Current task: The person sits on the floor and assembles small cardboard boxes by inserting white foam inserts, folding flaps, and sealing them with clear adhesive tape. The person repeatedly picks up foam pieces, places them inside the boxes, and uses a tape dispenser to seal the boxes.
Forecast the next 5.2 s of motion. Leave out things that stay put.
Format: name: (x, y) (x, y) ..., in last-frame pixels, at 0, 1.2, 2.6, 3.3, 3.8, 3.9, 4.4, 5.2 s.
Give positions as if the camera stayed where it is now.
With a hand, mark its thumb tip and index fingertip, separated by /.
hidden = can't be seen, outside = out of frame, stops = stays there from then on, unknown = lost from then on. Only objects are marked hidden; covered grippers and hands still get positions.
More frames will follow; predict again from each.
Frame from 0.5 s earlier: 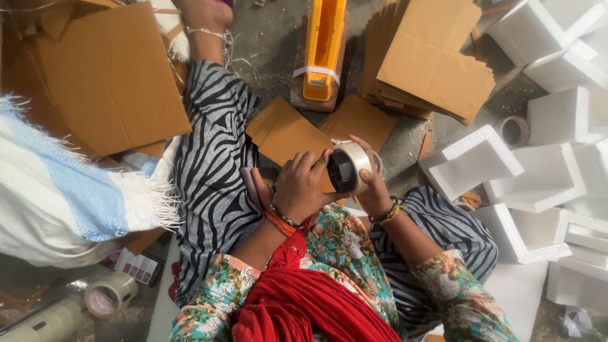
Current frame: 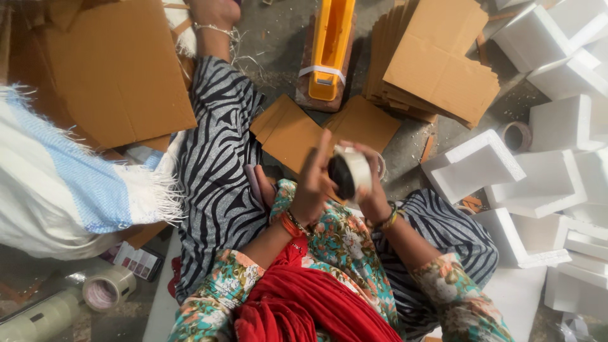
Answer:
clear tape roll with black hub: (350, 173) (350, 189) (339, 160) (336, 156) (347, 176) (346, 174) (349, 31) (333, 44)
left hand: (329, 179)/(324, 126) (298, 148)/(317, 146) (323, 168)/(318, 143) (322, 164)/(317, 139) (322, 164)/(337, 158) (318, 156)/(336, 156) (328, 162)/(332, 149) (322, 165)/(325, 158)
right hand: (359, 191)/(355, 149) (377, 181)/(356, 163) (343, 172)/(346, 153) (349, 164)/(345, 148) (370, 194)/(350, 135) (368, 191)/(351, 135) (334, 68)/outside (328, 68)/(334, 17)

